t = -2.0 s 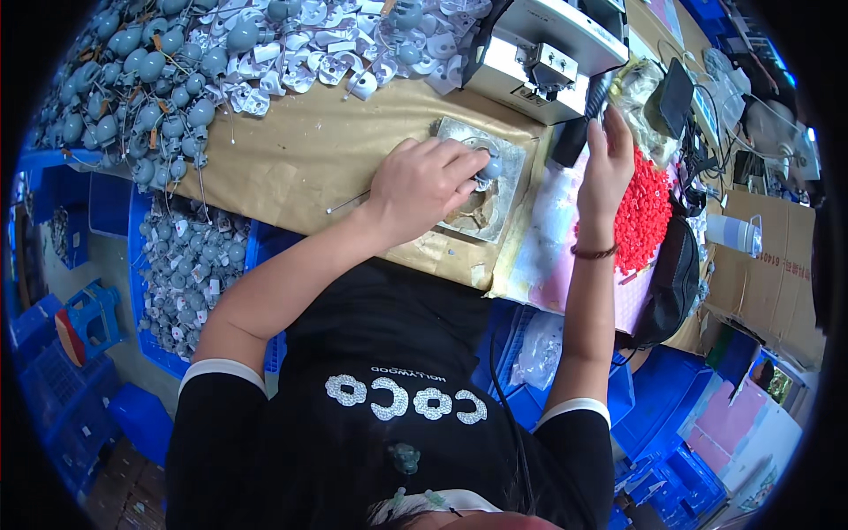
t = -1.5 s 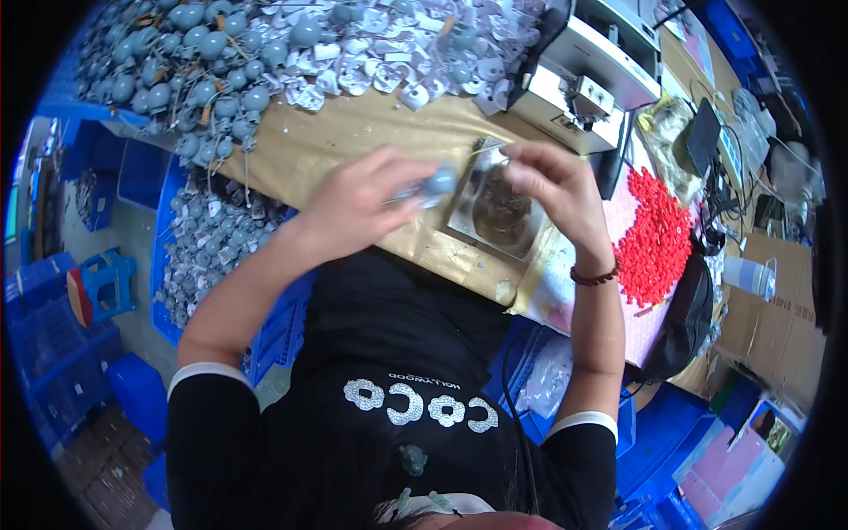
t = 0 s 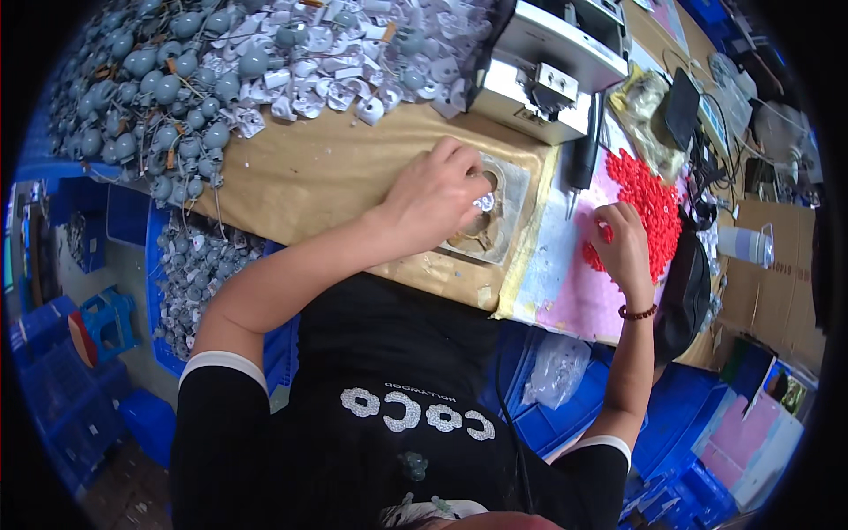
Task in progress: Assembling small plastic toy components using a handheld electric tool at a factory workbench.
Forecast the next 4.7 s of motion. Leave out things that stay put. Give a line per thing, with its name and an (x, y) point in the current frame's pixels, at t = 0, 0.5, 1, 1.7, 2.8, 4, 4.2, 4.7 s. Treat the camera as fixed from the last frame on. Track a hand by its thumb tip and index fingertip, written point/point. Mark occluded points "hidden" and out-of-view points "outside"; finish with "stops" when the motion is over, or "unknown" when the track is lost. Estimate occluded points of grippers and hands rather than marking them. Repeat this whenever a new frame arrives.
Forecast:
grey ball piece with cord: (412, 77) (412, 77) (396, 47) (449, 255) hidden (544, 178) (527, 186) (491, 179)
left hand: (471, 211)/(484, 187) (376, 49)/(369, 16) (398, 33)/(409, 27) (489, 220)/(490, 221) (445, 222)/(477, 190) (449, 220)/(477, 198) (449, 219)/(476, 197) (456, 213)/(473, 188)
right hand: (597, 227)/(596, 218) (526, 206)/(520, 189) (485, 214)/(481, 200) (512, 211)/(508, 196) (496, 225)/(481, 201) (541, 195)/(540, 155) (526, 196)/(519, 168) (480, 191)/(503, 172)

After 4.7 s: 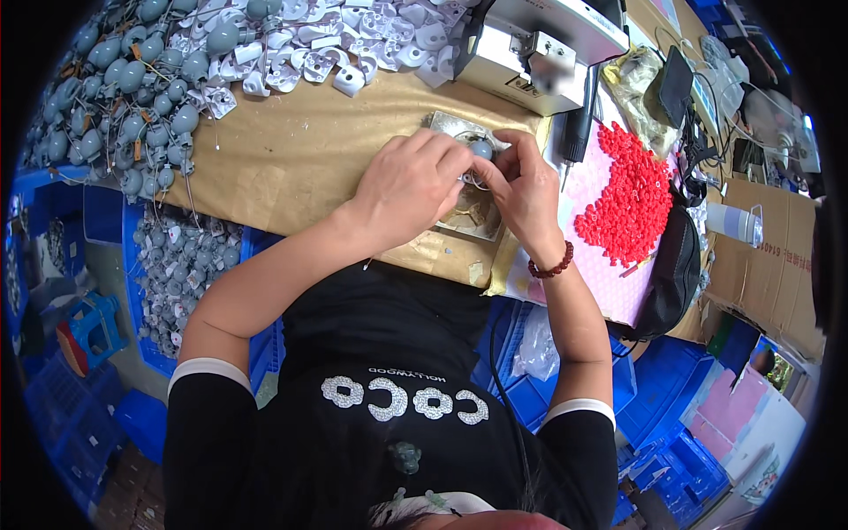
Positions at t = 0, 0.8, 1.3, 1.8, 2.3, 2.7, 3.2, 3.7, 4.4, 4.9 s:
black electric screwdriver: (580, 113) (676, 118) (634, 22) (664, 109) (655, 136) (631, 166) (647, 105) (582, 114) stops
grey ball piece with cord: (480, 151) (479, 151) (481, 154) (483, 149) (481, 150) (479, 150) (477, 149) (481, 161) (153, 303) hidden
left hand: (445, 188)/(463, 161) (459, 175)/(471, 152) (463, 175)/(474, 150) (464, 175)/(474, 148) (460, 175)/(471, 153) (461, 178)/(469, 154) (460, 173)/(467, 143) (461, 182)/(475, 155) (167, 299)/(150, 287) (159, 262)/(154, 249)
right hand: (469, 163)/(493, 144) (634, 98)/(698, 106) outside (549, 102)/(610, 40) (511, 138)/(571, 65) (489, 161)/(532, 103) (595, 90)/(618, 73) (496, 154)/(502, 143) (614, 135)/(612, 126) (619, 167)/(621, 158)

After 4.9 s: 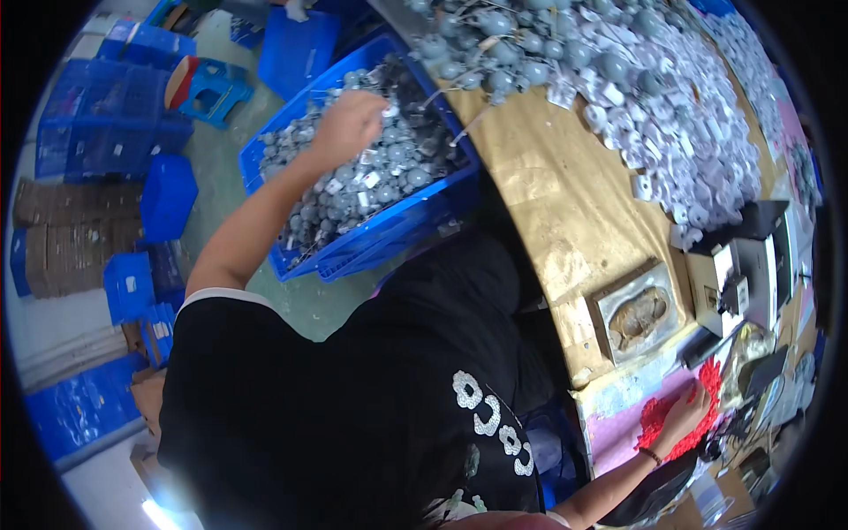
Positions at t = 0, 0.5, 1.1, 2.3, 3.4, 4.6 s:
white plastic bracket: hidden (648, 186) (608, 223) (649, 306) stops
grey ball piece with cord: hidden hidden hidden hidden (622, 290) (673, 354)
left hand: (375, 120)/(383, 107) (633, 195)/(651, 183) (597, 228)/(617, 219) (671, 86)/(667, 83) (613, 309)/(627, 310) (617, 307)/(647, 312)
right hand: (693, 389)/(700, 384) (693, 390)/(696, 384) (698, 392)/(703, 384) (632, 320)/(645, 312) (640, 330)/(650, 312) (661, 345)/(676, 349)

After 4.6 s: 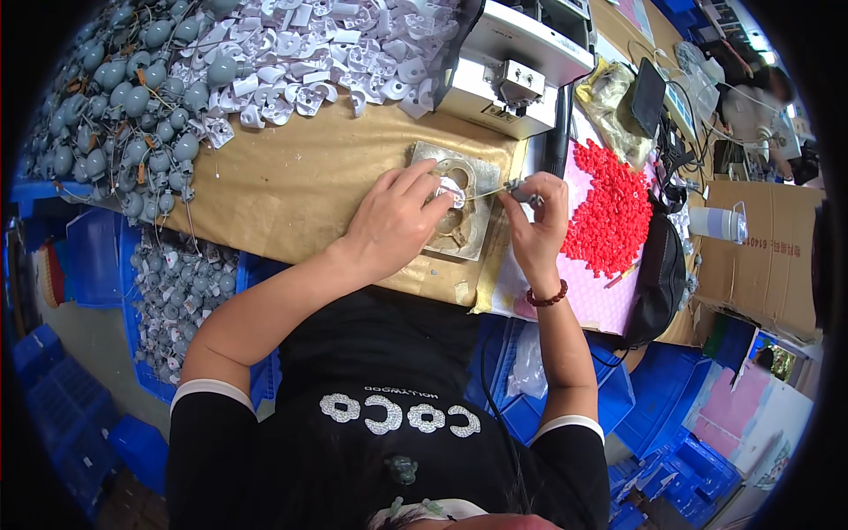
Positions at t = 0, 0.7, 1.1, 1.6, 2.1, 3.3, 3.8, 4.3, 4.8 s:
black electric screwdriver: (558, 132) (558, 132) (558, 132) (651, 128) (606, 31) (599, 182) (619, 135) (553, 130) (553, 130)
white plastic bracket: (450, 195) (448, 196) (460, 199) (457, 196) (458, 197) (455, 193) (457, 198) (448, 199) (383, 209)
grey ball piece with cord: (525, 193) (461, 180) (465, 179) (462, 177) (463, 177) (461, 176) (458, 180) (462, 187) (409, 200)
left hand: (425, 219)/(453, 195) (426, 216)/(443, 198) (444, 199)/(455, 178) (447, 198)/(456, 177) (448, 199)/(456, 175) (444, 199)/(450, 179) (445, 198)/(451, 170) (444, 206)/(453, 179) (379, 222)/(394, 190)
right hand: (506, 197)/(521, 187) (463, 197)/(466, 156) (536, 135)/(557, 111) (614, 121)/(656, 112) (550, 25)/(558, 25) (471, 186)/(507, 127) (527, 139)/(557, 94) (534, 153)/(540, 136) (511, 137)/(497, 131)

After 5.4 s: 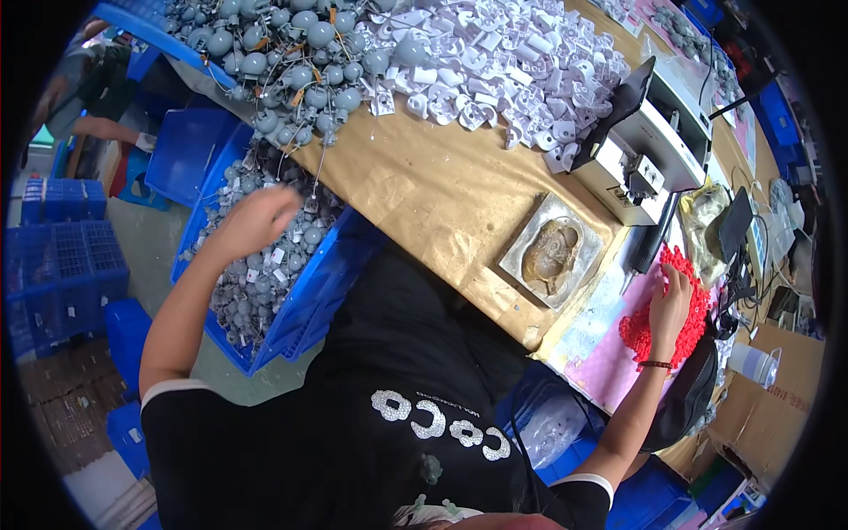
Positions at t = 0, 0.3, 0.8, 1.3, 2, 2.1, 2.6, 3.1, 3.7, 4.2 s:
white plastic bracket: hidden hidden (422, 184) (485, 195) (560, 245) stops
grey ball piece with cord: hidden hidden hidden hidden hidden hidden hidden (659, 141) (511, 265) (509, 264)
left hand: (286, 220)/(287, 212) (424, 119)/(419, 103) (420, 199)/(427, 174) (466, 208)/(480, 191) (520, 121)/(536, 92) (478, 36)/(488, 10) outside (626, 158)/(685, 143) (518, 276)/(527, 265) (517, 274)/(524, 265)
right hand: (664, 282)/(668, 268) (666, 277)/(669, 266) (666, 278)/(667, 270) (672, 278)/(674, 270) (558, 263)/(561, 252) (557, 265)/(560, 251) (603, 256)/(616, 238) (637, 231)/(693, 188) (573, 266)/(572, 254) (557, 281)/(559, 249)

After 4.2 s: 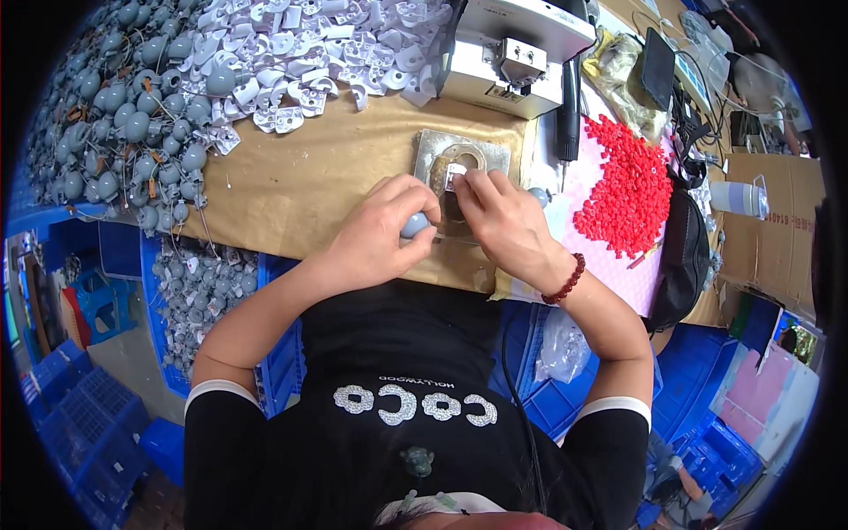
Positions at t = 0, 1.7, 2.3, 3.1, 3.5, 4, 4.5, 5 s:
black electric screwdriver: (568, 113) (568, 113) (575, 77) (698, 71) (576, 27) (619, 91) (607, 122) (591, 153)
grey ball piece with cord: (415, 225) (471, 159) (459, 164) (471, 162) (470, 165) (466, 160) hidden hidden
left hand: (426, 233)/(427, 220) (432, 202)/(449, 183) (443, 185)/(453, 159) (456, 188)/(465, 161) (456, 188)/(463, 160) (459, 186)/(462, 159) (457, 182)/(463, 172) (470, 185)/(472, 166)
right hand: (478, 214)/(462, 182) (466, 176)/(469, 138) (557, 70)/(575, 60) (628, 44)/(642, 17) outside (527, 98)/(547, 27) (533, 119)/(576, 45) (525, 164)/(550, 97)

